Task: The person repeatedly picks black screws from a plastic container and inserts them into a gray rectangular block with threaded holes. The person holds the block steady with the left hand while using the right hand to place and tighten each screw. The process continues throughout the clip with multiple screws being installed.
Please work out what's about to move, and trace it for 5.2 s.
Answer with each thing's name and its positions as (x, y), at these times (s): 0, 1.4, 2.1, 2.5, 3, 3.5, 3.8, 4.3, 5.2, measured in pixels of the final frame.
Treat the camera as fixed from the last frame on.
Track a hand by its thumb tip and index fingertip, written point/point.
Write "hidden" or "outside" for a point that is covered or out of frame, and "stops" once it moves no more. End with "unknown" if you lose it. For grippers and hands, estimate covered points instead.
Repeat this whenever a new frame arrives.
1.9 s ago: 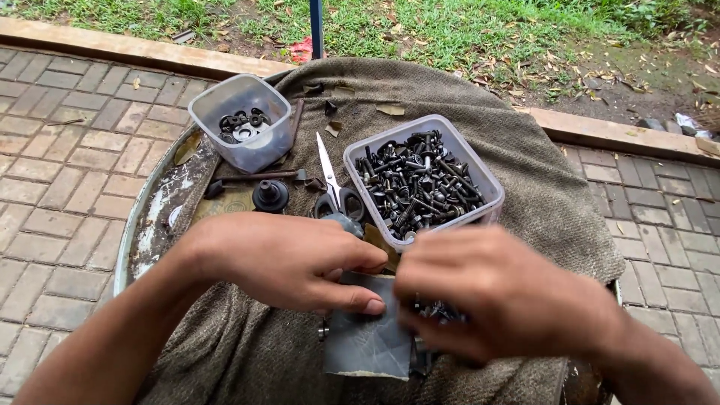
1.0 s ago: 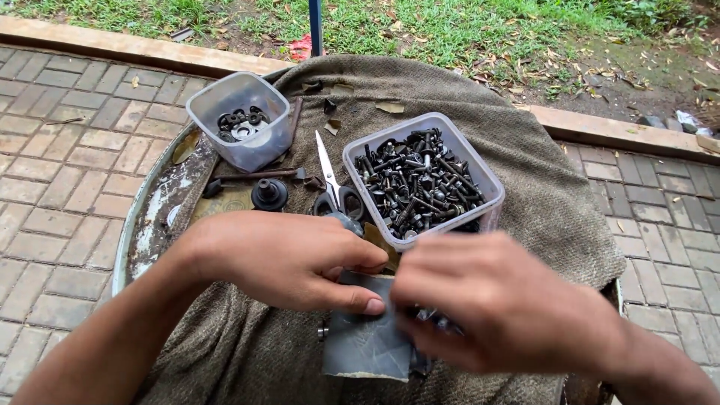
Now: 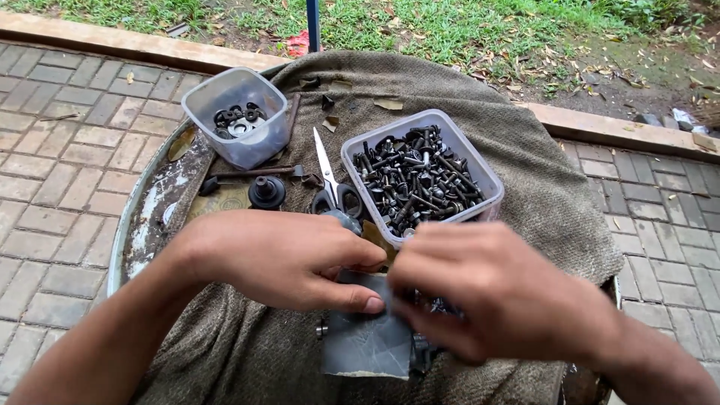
right hand: (383, 301)/(408, 296) (399, 374)/(429, 367) (401, 345)/(426, 337) (402, 342)/(428, 335) (400, 330)/(421, 325) (402, 345)/(421, 335) (395, 317)/(409, 312) (395, 317)/(412, 311) (397, 357)/(431, 360)

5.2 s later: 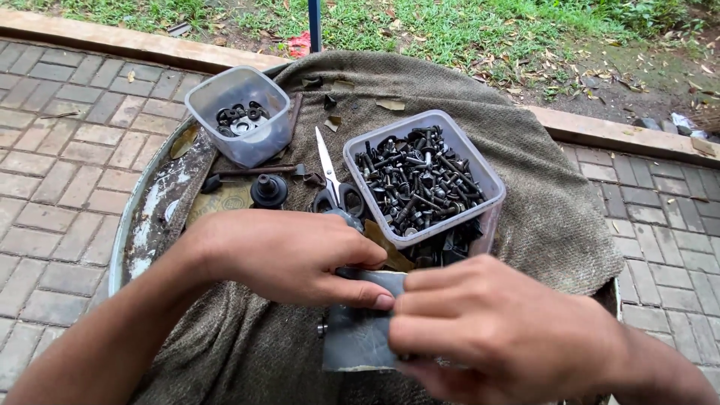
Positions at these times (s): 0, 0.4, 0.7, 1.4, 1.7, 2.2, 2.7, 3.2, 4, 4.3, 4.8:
small dark metal bolt: hidden hidden hidden (420, 281) (438, 276) (424, 286) (401, 320) hidden hidden hidden hidden
right hand: (400, 354)/(433, 357) (396, 301)/(423, 296) (398, 293)/(426, 290) (431, 280)/(420, 280) (447, 271)/(450, 268) (440, 286)/(423, 274) (405, 321)/(387, 316) (397, 320)/(399, 309) (392, 308)/(411, 299) (392, 301)/(410, 292) (396, 295)/(412, 290)

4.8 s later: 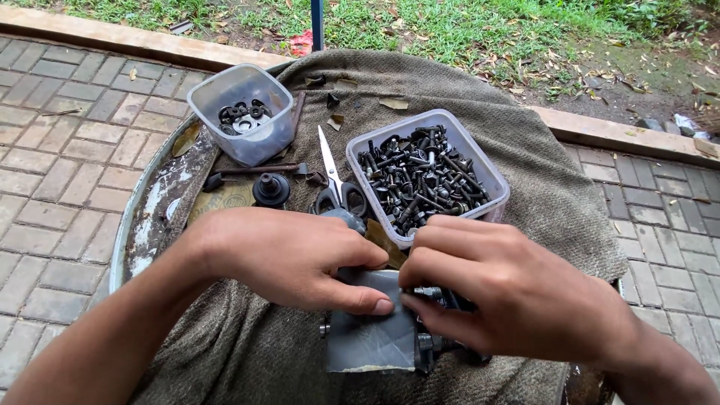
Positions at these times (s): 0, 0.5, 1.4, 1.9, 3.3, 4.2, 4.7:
left hand: (390, 314)/(342, 293) (389, 312)/(345, 296) (385, 315)/(340, 294) (382, 310)/(353, 303) (379, 314)/(352, 282) (390, 310)/(315, 301) (382, 316)/(322, 322)
right hand: (398, 296)/(415, 290) (400, 290)/(417, 284) (401, 339)/(412, 324) (403, 339)/(396, 323) (393, 319)/(396, 311) (403, 343)/(418, 332) (393, 312)/(414, 305)

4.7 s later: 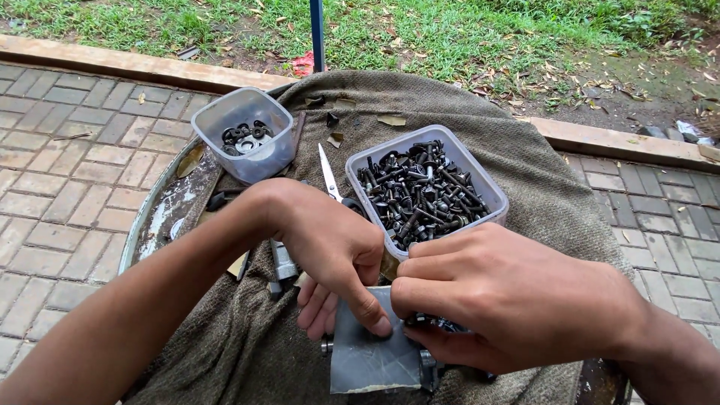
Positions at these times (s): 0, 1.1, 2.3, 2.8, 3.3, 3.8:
right hand: (398, 328)/(418, 321) (397, 350)/(404, 346) (395, 329)/(416, 322) (400, 349)/(385, 341) (401, 357)/(413, 350) (397, 373)/(422, 358)

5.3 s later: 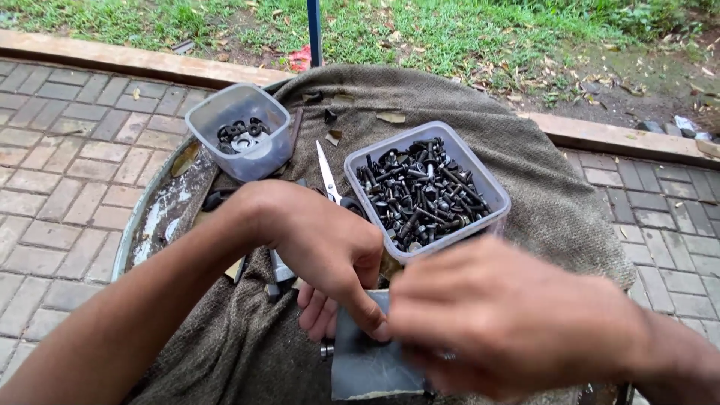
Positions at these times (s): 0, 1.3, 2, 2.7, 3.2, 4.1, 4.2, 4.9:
small dark metal bolt: hidden hidden (401, 301) hidden hidden (392, 276) (391, 283) (415, 278)
right hand: (404, 348)/(391, 336) (397, 334)/(406, 327) (395, 311)/(417, 303) (402, 363)/(416, 355) (397, 363)/(420, 360) (399, 276)/(406, 273) (400, 284)/(405, 277) (413, 256)/(413, 289)

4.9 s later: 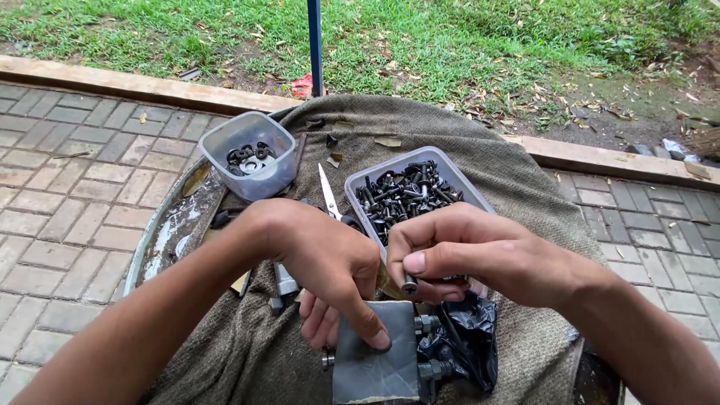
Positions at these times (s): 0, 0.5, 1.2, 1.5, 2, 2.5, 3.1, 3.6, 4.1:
small dark metal bolt: (409, 283) (407, 292) (392, 327) (404, 360) hidden hidden hidden hidden hidden
left hand: (387, 345)/(327, 351) (386, 345)/(325, 348) (383, 345)/(328, 347) (381, 343)/(327, 347) (383, 345)/(327, 350) (381, 343)/(327, 347) (383, 344)/(324, 349) (381, 342)/(326, 348) (375, 334)/(323, 345)
right hand: (407, 263)/(408, 295) (402, 273)/(406, 303) (387, 339)/(398, 325) (395, 367)/(391, 356) (392, 368)/(410, 364) (393, 358)/(404, 354) (392, 374)/(416, 364) (391, 381)/(418, 372) (394, 346)/(397, 342)

